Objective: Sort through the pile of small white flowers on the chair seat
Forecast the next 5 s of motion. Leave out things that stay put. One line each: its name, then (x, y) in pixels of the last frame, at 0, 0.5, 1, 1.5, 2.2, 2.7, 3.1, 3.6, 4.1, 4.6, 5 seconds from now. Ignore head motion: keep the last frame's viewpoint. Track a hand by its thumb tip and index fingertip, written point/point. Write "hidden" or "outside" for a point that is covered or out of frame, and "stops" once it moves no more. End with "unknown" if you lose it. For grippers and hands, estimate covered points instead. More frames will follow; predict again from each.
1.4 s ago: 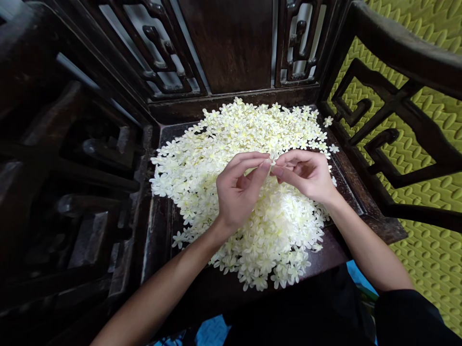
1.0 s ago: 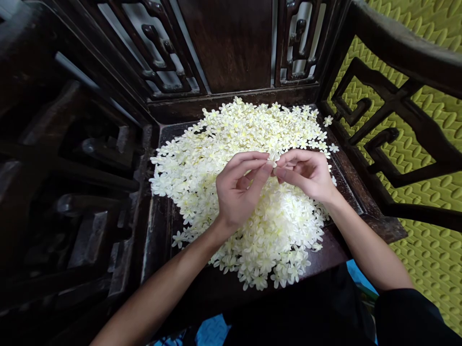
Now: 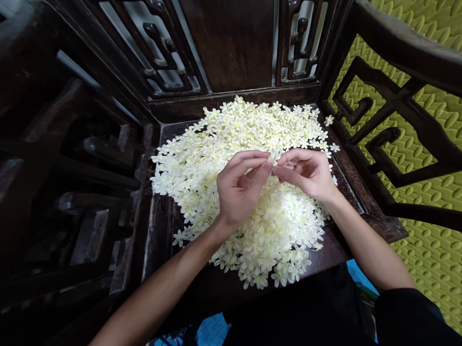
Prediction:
small white flower: (274, 160) (274, 159) (274, 159) (274, 158) (274, 159) (273, 160) (275, 160) (257, 155) (272, 165) (276, 163) (277, 164)
left hand: (272, 169)/(274, 164) (272, 169)/(275, 164) (272, 170)/(275, 165) (272, 170)/(275, 164) (270, 169)/(274, 164) (270, 168)/(274, 164) (273, 170)/(274, 165) (254, 156)/(255, 159) (269, 168)/(272, 166) (273, 173)/(275, 169) (274, 173)/(277, 173)
right hand: (275, 180)/(276, 169) (277, 174)/(276, 169) (278, 172)/(275, 169) (277, 175)/(275, 169) (273, 180)/(275, 170) (273, 180)/(275, 169) (275, 180)/(275, 172) (286, 185)/(286, 187) (271, 181)/(276, 175) (275, 182)/(281, 173) (276, 179)/(279, 178)

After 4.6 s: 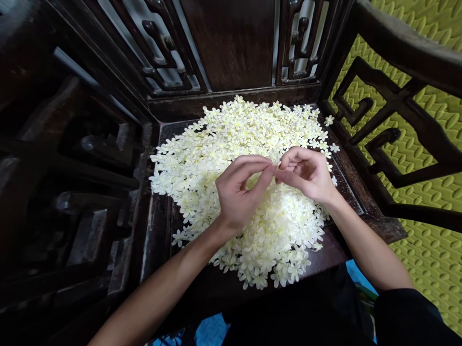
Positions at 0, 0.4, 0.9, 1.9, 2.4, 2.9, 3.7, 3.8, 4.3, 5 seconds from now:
small white flower: (276, 163) (277, 164) (270, 162) (277, 162) (256, 154) (271, 159) (277, 155) (277, 154) (275, 157) (274, 159)
left hand: (273, 173)/(276, 169) (274, 173)/(277, 173) (264, 164)/(267, 164) (272, 171)/(274, 169) (250, 151)/(252, 155) (266, 162)/(268, 157) (275, 168)/(275, 158) stops
right hand: (275, 182)/(282, 173) (276, 179)/(279, 178) (279, 180)/(281, 180) (275, 178)/(282, 166) (285, 177)/(283, 169) (272, 175)/(274, 167) (280, 166)/(278, 161) (280, 167)/(277, 162) (279, 169)/(276, 161) (276, 170)/(274, 162)

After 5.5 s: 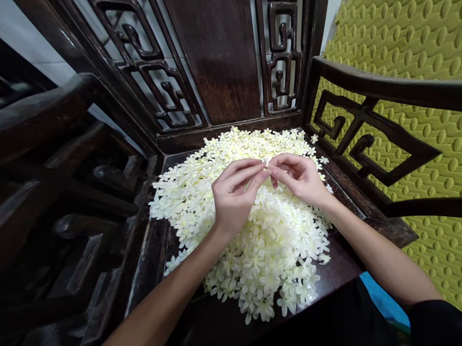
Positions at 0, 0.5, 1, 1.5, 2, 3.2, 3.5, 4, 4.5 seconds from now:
small white flower: (266, 165) (263, 169) (262, 168) (262, 168) (262, 169) (262, 168) (263, 169) (259, 171) (247, 164)
left hand: (268, 175)/(267, 165) (262, 170)/(264, 171) (257, 170)/(260, 174) (259, 172)/(261, 177) (258, 171)/(260, 177) (259, 171)/(262, 177) (260, 169)/(263, 170) (254, 165)/(259, 168) (240, 158)/(246, 160)
right hand: (268, 175)/(266, 172) (266, 176)/(266, 174) (264, 185)/(264, 177) (265, 185)/(265, 177) (264, 184)/(265, 177) (263, 187)/(268, 179) (265, 186)/(271, 173) (265, 184)/(261, 179) (272, 174)/(270, 169)

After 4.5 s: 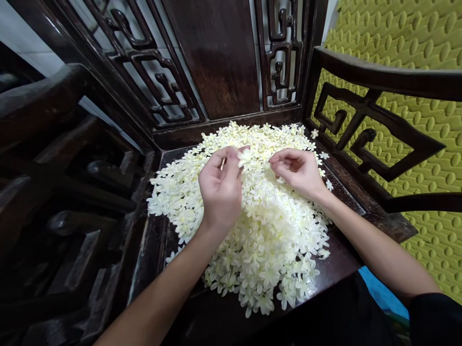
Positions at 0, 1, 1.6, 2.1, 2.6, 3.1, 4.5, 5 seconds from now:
small white flower: (246, 159) (249, 164) (263, 161) (264, 165) (265, 164) (267, 161) hidden hidden
tiny white floret: hidden (286, 144) (268, 158) (266, 162) (266, 160) (267, 159) hidden hidden
left hand: (239, 152)/(245, 155) (244, 156)/(253, 167) (270, 171)/(262, 159) (271, 173)/(267, 162) (272, 175)/(268, 157) (268, 171)/(267, 160) (240, 162)/(226, 146) (256, 166)/(245, 150)
right hand: (271, 169)/(269, 165) (287, 143)/(287, 144) (269, 167)/(272, 160) (269, 169)/(267, 164) (269, 166)/(266, 161) (270, 164)/(266, 163) (297, 157)/(296, 149) (282, 153)/(282, 143)

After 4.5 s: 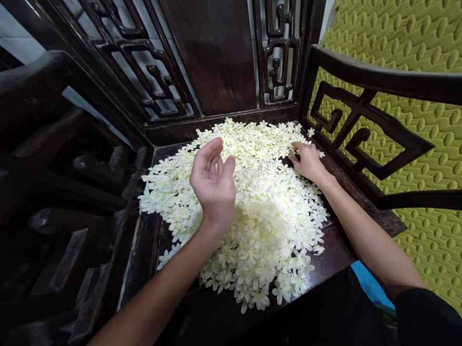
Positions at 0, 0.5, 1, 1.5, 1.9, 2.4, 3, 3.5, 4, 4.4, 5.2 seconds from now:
small white flower: hidden (275, 145) (260, 161) stops
left hand: (236, 159)/(222, 143) (252, 163)/(242, 147) (259, 165)/(258, 154) (259, 164)/(259, 159) stops
right hand: (293, 156)/(292, 148) (278, 151)/(279, 140) (265, 170)/(261, 163) (265, 167)/(261, 165) stops

